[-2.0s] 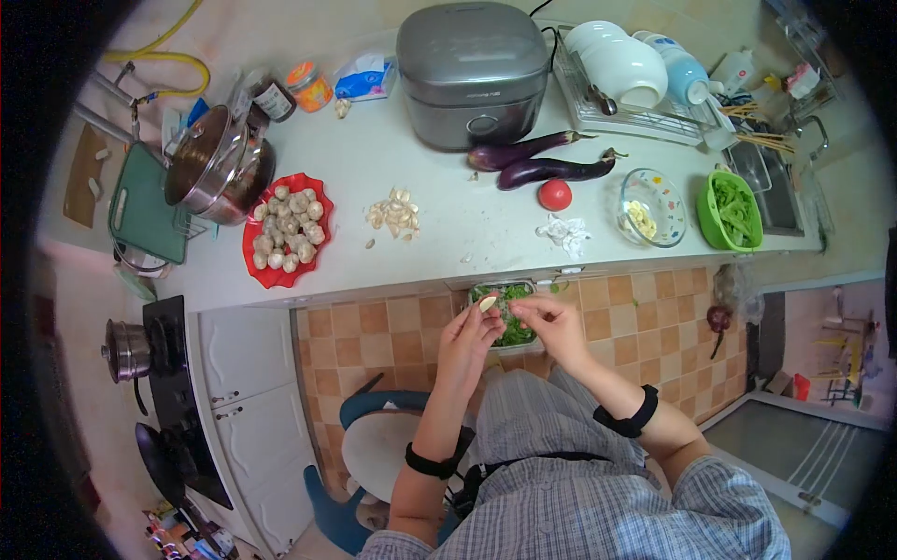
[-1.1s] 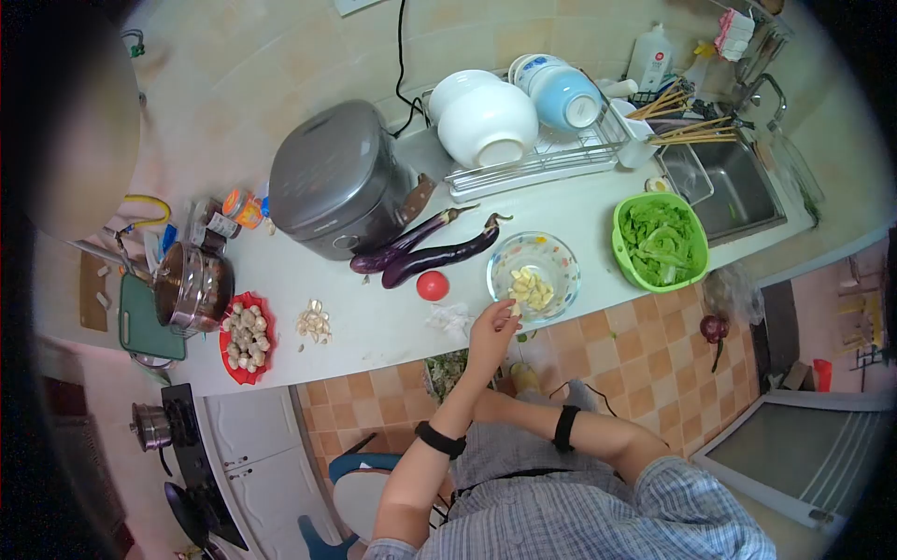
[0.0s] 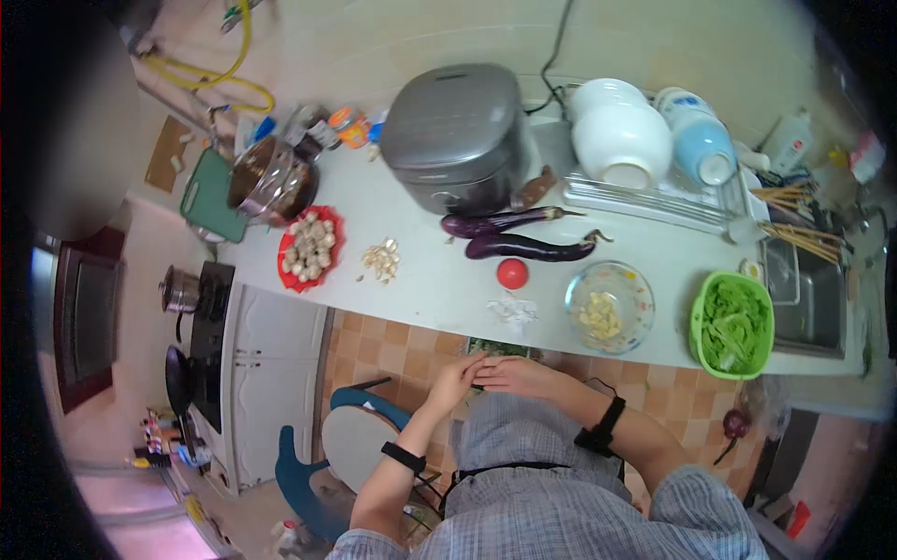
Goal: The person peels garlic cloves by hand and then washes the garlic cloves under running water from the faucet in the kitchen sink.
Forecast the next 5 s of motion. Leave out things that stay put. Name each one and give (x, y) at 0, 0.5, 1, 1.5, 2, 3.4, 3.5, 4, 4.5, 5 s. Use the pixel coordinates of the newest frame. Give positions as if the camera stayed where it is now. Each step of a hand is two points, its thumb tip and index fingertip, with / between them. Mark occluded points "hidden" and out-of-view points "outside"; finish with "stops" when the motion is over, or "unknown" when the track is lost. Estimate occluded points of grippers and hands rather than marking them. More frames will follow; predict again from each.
garlic clove: hidden hidden hidden hidden hidden (331, 273) (328, 285) (325, 293) (323, 301) (320, 309)
left hand: (479, 364)/(484, 354) (459, 369)/(466, 349) (367, 292)/(369, 292) (374, 257)/(374, 251) (372, 260)/(368, 249) (328, 284)/(324, 272) (326, 295)/(321, 282) (327, 307)/(326, 292) (323, 314)/(324, 297) (310, 315)/(307, 298)
right hand: (490, 368)/(474, 370) (471, 365)/(464, 369) (443, 353)/(434, 357) (436, 347)/(431, 354) (415, 324)/(413, 323) (340, 282)/(348, 266) (333, 290)/(341, 273) (332, 305)/(338, 292) (334, 309)/(333, 307) (327, 314)/(332, 298)

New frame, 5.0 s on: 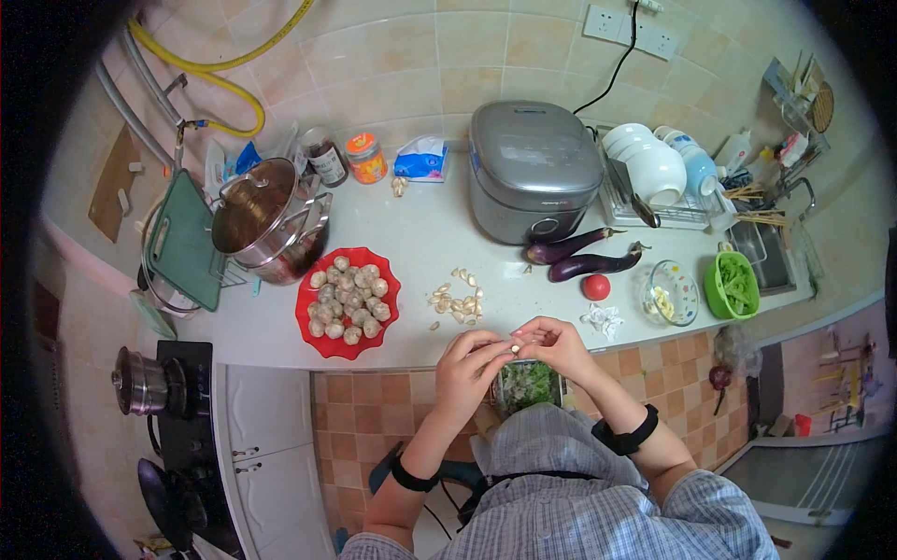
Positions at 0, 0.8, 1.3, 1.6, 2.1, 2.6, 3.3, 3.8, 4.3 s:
garlic clove: (514, 349) (513, 353) (509, 354) (507, 359) (508, 371) (547, 370) (605, 367) (553, 376) (542, 402)
left hand: (507, 358)/(506, 337) (498, 366)/(501, 354) (503, 378)/(501, 365) (498, 376)/(495, 367) (491, 376)/(496, 367) (534, 385)/(540, 372) (598, 375)/(599, 366) (551, 378)/(547, 381) (537, 399)/(536, 400)
right hand: (519, 352)/(514, 333) (515, 363)/(518, 342) (515, 355)/(509, 350) (511, 362)/(509, 359) (515, 358)/(505, 362) (553, 363)/(546, 363) (609, 368)/(601, 363) (560, 376)/(549, 369) (554, 401)/(544, 396)

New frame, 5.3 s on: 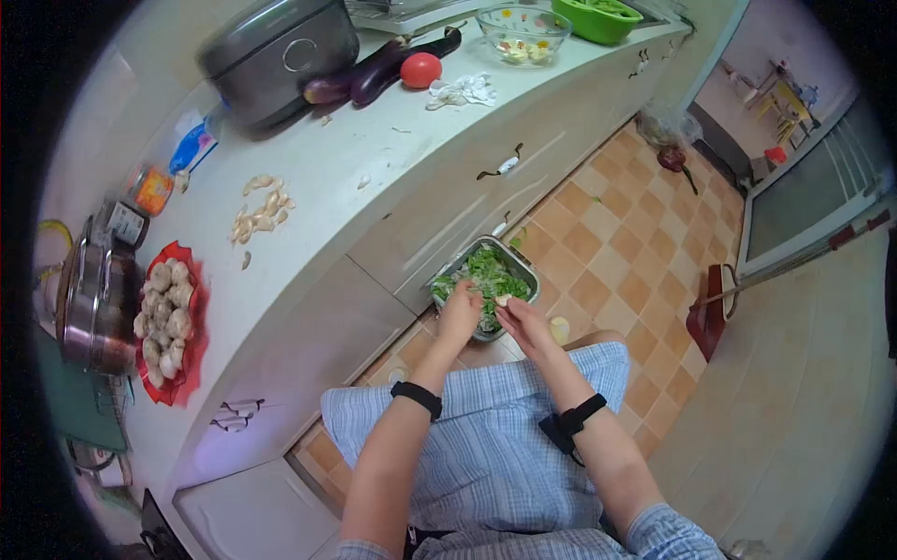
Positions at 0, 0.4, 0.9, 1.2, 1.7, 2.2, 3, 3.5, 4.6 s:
garlic clove: (503, 300) (498, 301) (478, 297) (472, 297) (467, 300) (465, 297) stops
left hand: (475, 289)/(471, 289) (483, 295)/(482, 294) (478, 302)/(474, 291) (472, 303)/(468, 292) (466, 307)/(462, 292) (462, 305)/(457, 293) (467, 305)/(464, 289) (468, 306)/(464, 289) (466, 298)/(471, 291)
right hand: (510, 300)/(502, 297) (504, 304)/(498, 297) (489, 293)/(485, 293) (484, 290)/(479, 292) (476, 299)/(474, 294) (474, 304)/(474, 296) (471, 297)/(471, 290) (473, 292)/(476, 291) (484, 282)/(479, 285)

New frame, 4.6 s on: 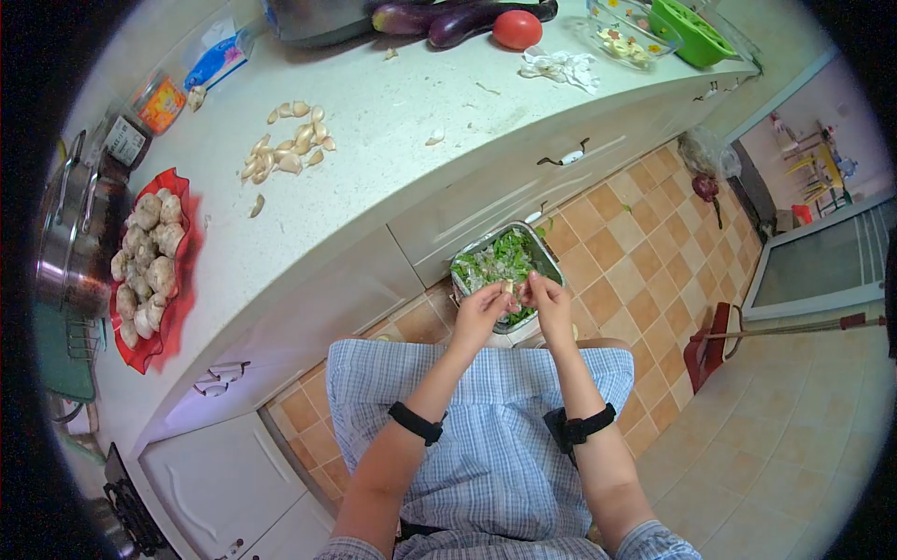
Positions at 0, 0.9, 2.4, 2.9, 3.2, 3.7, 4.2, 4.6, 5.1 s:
right hand: (528, 280)/(520, 282) (519, 293)/(520, 278) (523, 286)/(522, 278) (518, 287)/(515, 280) (517, 291)/(516, 285) (517, 293)/(518, 287) (519, 289)/(516, 285) (519, 301)/(520, 296) (525, 295)/(520, 294)

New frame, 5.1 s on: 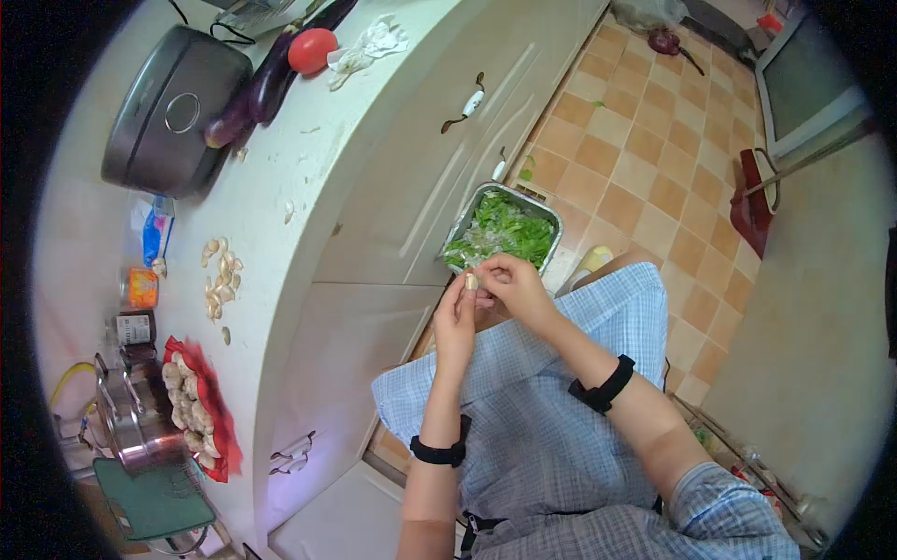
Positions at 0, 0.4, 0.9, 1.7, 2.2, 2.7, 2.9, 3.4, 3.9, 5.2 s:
garlic clove: (471, 281) (463, 283) (464, 282) (470, 280) (461, 286) (472, 302) stops
left hand: (472, 291)/(469, 271) (463, 293)/(459, 272) (459, 295)/(451, 287) (454, 294)/(448, 280) (450, 295)/(450, 285) (458, 312)/(458, 303) (463, 311)/(461, 300) (463, 308)/(460, 300) (463, 313)/(461, 305) (458, 310)/(454, 300)
right hand: (481, 274)/(479, 274) (483, 272)/(479, 271) (476, 284)/(467, 271) (475, 289)/(468, 259) (463, 300)/(457, 277) (475, 312)/(465, 294) (478, 311)/(468, 294) (481, 305)/(478, 291) (480, 308)/(473, 296) (473, 300)/(468, 294)

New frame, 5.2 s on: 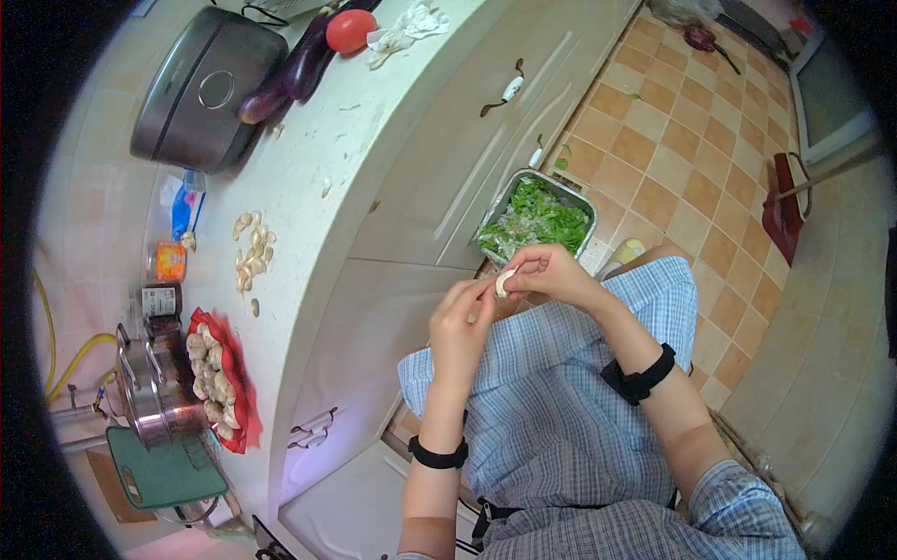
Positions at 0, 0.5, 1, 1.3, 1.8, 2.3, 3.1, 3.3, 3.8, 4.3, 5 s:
garlic clove: (503, 283) (497, 273) (491, 279) (490, 278) (488, 279) (490, 279) (486, 285) (489, 285) (488, 299) (490, 293) (534, 322)
left hand: (492, 292)/(489, 282) (486, 292)/(485, 283) (482, 295)/(485, 288) (479, 294)/(480, 287) (475, 297)/(477, 287) (475, 291)/(473, 286) (471, 293)/(468, 288) (477, 298)/(474, 291) (474, 300)/(471, 293) (482, 307)/(480, 301) (505, 321)/(502, 307)
right hand: (508, 283)/(503, 277) (503, 276)/(494, 262) (496, 282)/(491, 269) (491, 284)/(489, 272) (491, 286)/(490, 273) (497, 278)/(488, 271) (490, 285)/(486, 281) (494, 287)/(491, 285) (491, 292)/(492, 291) (492, 298)/(486, 286) (540, 323)/(528, 315)

